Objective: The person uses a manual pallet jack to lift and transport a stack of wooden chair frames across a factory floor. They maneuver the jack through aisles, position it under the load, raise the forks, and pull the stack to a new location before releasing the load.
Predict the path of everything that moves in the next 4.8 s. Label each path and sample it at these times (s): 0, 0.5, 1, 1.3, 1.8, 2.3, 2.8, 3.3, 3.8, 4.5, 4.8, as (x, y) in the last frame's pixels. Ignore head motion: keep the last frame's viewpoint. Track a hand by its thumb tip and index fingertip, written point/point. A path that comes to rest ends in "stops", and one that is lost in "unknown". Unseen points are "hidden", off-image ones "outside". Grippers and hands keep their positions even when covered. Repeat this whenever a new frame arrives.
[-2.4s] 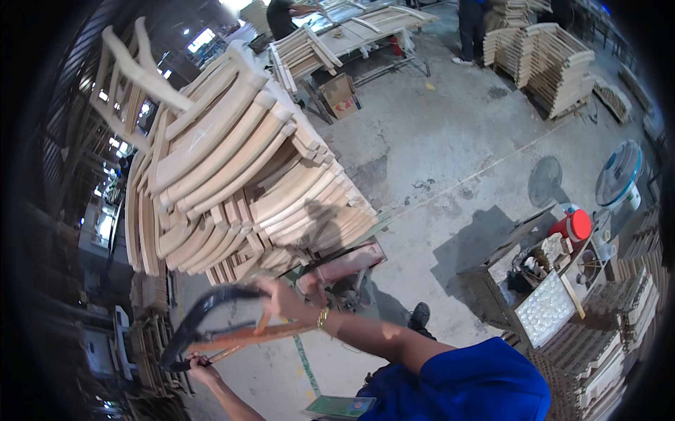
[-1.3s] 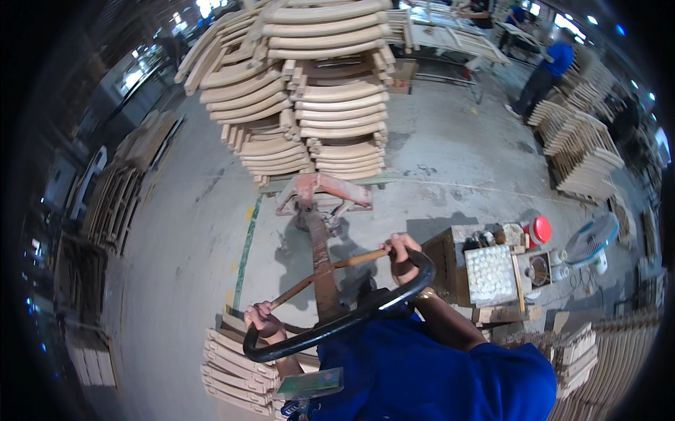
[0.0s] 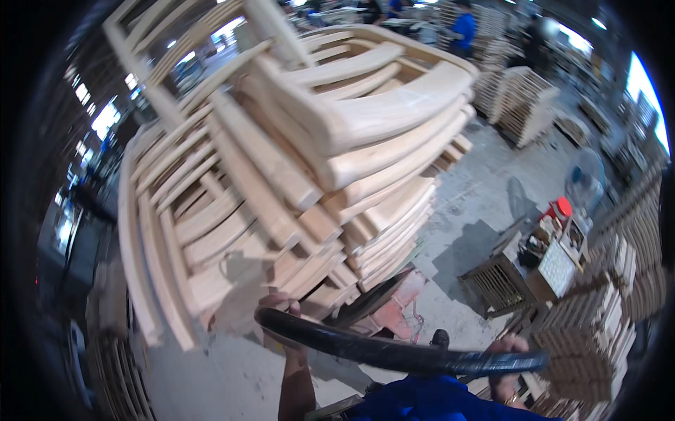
orange manual pallet jack: (388, 314) (417, 268) (424, 254) (435, 238) (458, 224) (483, 222) (481, 240) (508, 221) (516, 329) (390, 392) (354, 379)
pallet stack of wooden chair frames: (285, 168) (331, 160) (332, 150) (329, 133) (345, 133) (397, 134) (413, 155) (447, 142) (466, 238) (285, 298) (248, 254)
left hand: (293, 307)/(284, 303) (327, 261)/(316, 242) (321, 261)/(316, 257) (338, 324)/(329, 327) (393, 358)/(384, 364) (377, 360)/(345, 367) (402, 337)/(414, 335) (474, 397)/(485, 392) (546, 375)/(541, 383) (453, 420)/outside outside
right hand: (503, 342)/(496, 347) (518, 354)/(520, 339) (557, 284)/(536, 297) (523, 214)/(519, 220) (494, 184)/(488, 184) (488, 193)/(482, 173) (495, 193)/(491, 187) (546, 208)/(543, 190) (583, 234)/(582, 230) (589, 324)/(584, 322) (524, 420)/(529, 410)

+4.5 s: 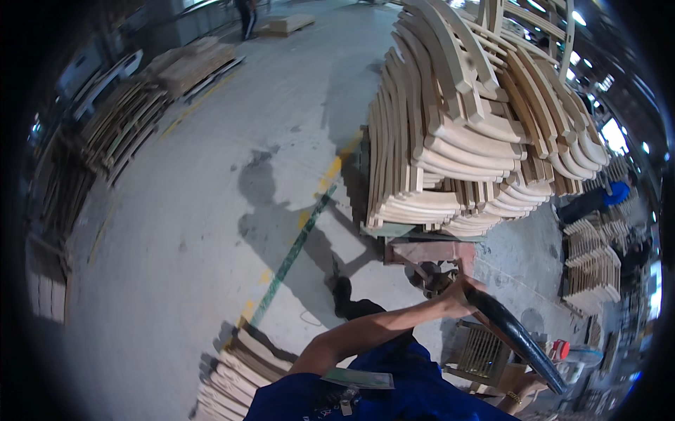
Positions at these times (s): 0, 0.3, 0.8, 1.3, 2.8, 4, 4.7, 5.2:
orange manual pallet jack: (435, 263) (425, 230) (407, 189) (395, 194) (410, 167) (485, 223) (504, 273) (526, 316)
pallet stack of wooden chair frames: (475, 137) (459, 105) (445, 84) (439, 82) (520, 76) (549, 161) (565, 207) (573, 244)
left hand: (488, 302)/(467, 298) (433, 256)/(415, 253) (404, 184)/(393, 179) (363, 173)/(354, 172) (369, 106)/(351, 102) (481, 184)/(478, 161) (502, 207)/(506, 202) (525, 231)/(524, 219)
right hand: (555, 362)/(552, 359) (480, 386)/(485, 385) (399, 338)/(401, 336) (331, 328)/(326, 324) (291, 381)/(277, 371) (386, 321)/(394, 317) (418, 391)/(428, 393) (493, 388)/(504, 390)

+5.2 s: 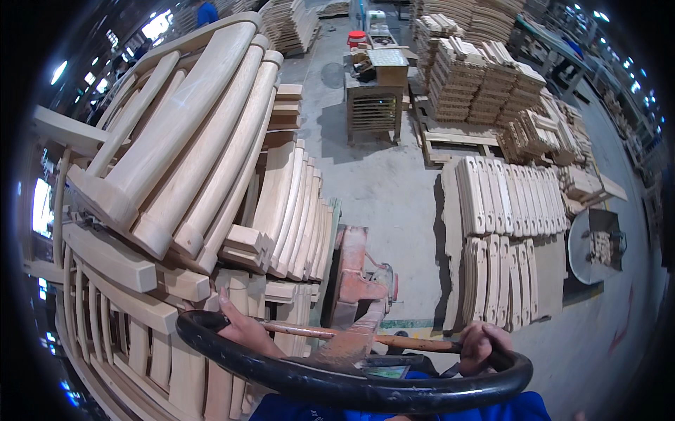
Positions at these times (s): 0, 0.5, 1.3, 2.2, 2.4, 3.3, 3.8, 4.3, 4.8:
orange manual pallet jack: (359, 282) (355, 216) (329, 132) (307, 154) (299, 157) (283, 210) (273, 225) (257, 245) (248, 262)
pallet stack of wooden chair frames: (190, 210) (195, 213) (190, 213) (179, 233) (170, 225) (164, 262) stops
left hand: (223, 297)/(207, 293) (232, 251)/(205, 253) (279, 253)/(276, 273) (311, 265)/(312, 278) (313, 261)/(314, 275) (277, 279)/(280, 293) (262, 322)/(265, 333) (227, 332)/(225, 335) (217, 320)/(216, 323)
right hand: (482, 339)/(490, 324) (478, 206)/(475, 188) (355, 92)/(338, 87) (243, 132)/(236, 133) (231, 149)/(223, 150) (199, 185)/(200, 186) (201, 201)/(201, 201) (215, 191)/(211, 191) (209, 187)/(207, 187)

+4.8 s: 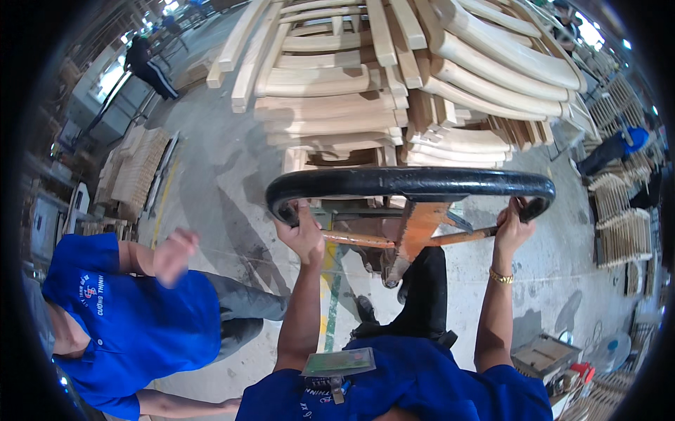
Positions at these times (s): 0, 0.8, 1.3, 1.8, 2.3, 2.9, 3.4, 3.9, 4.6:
orange manual pallet jack: (395, 237) (401, 241) (411, 258) (448, 309) (469, 331) stops
left hand: (300, 202)/(295, 199) (299, 198)/(294, 195) (354, 283)/(358, 279) (406, 374)/(405, 371) (417, 411)/(415, 410) (444, 367)/(442, 367) (446, 323)/(445, 324) (435, 289)/(434, 291) (462, 308)/(461, 311)
right hand: (513, 200)/(512, 195) (506, 216)/(503, 218) (483, 254)/(481, 253) (437, 410)/(429, 410) (452, 397)/(444, 393) (508, 328)/(502, 323) (525, 242)/(521, 237) (508, 249)/(507, 250) (469, 200)/(466, 201)

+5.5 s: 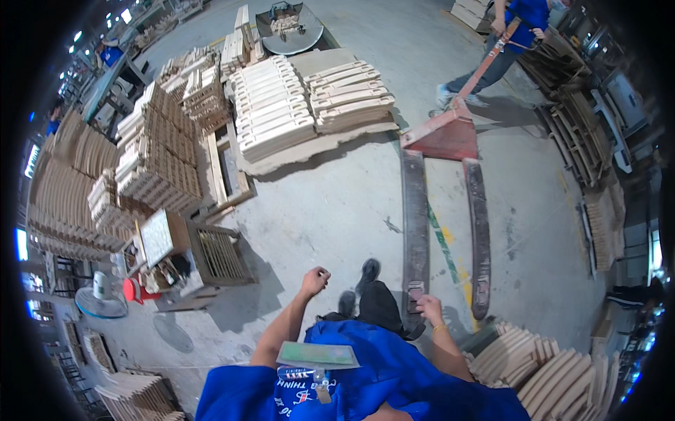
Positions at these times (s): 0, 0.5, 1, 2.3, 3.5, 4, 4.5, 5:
left hand: (330, 273)/(328, 275) (306, 227)/(304, 231) (351, 135)/(350, 141) (386, 37)/(385, 41) outside outside outside outside
right hand: (420, 299)/(417, 297) (415, 233)/(413, 232) (445, 155)/(443, 157) (438, 54)/(436, 57) (370, 3)/(370, 4) outside outside outside

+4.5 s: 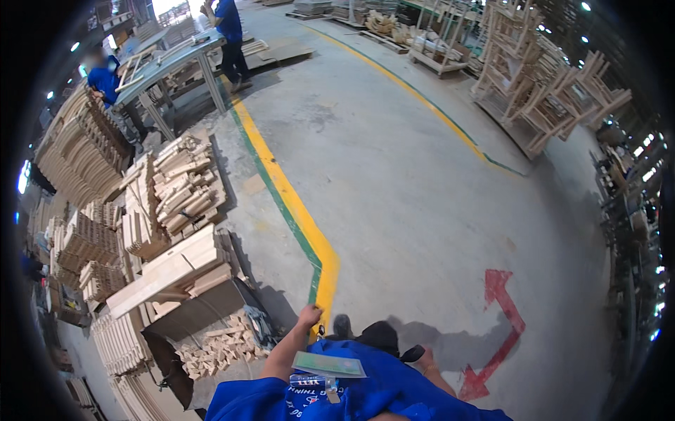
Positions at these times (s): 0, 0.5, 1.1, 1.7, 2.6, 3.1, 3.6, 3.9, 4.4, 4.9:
left hand: (322, 309)/(319, 310) (327, 227)/(324, 235) (327, 122)/(326, 128) (325, 84)/(323, 88) (323, 39)/(322, 41) (321, 35)/(320, 37) (315, 20)/(315, 21) (311, 22)/(309, 24) (294, 13)/(294, 15) (285, 12)/(285, 13)
right hand: (414, 345)/(412, 347) (423, 231)/(422, 234) (402, 142)/(403, 146) (379, 71)/(380, 74) (367, 59)/(368, 62) (358, 19)/(359, 21) (347, 35)/(347, 36) (340, 10)/(340, 11) (324, 18)/(324, 19) (305, 9)/(305, 10)

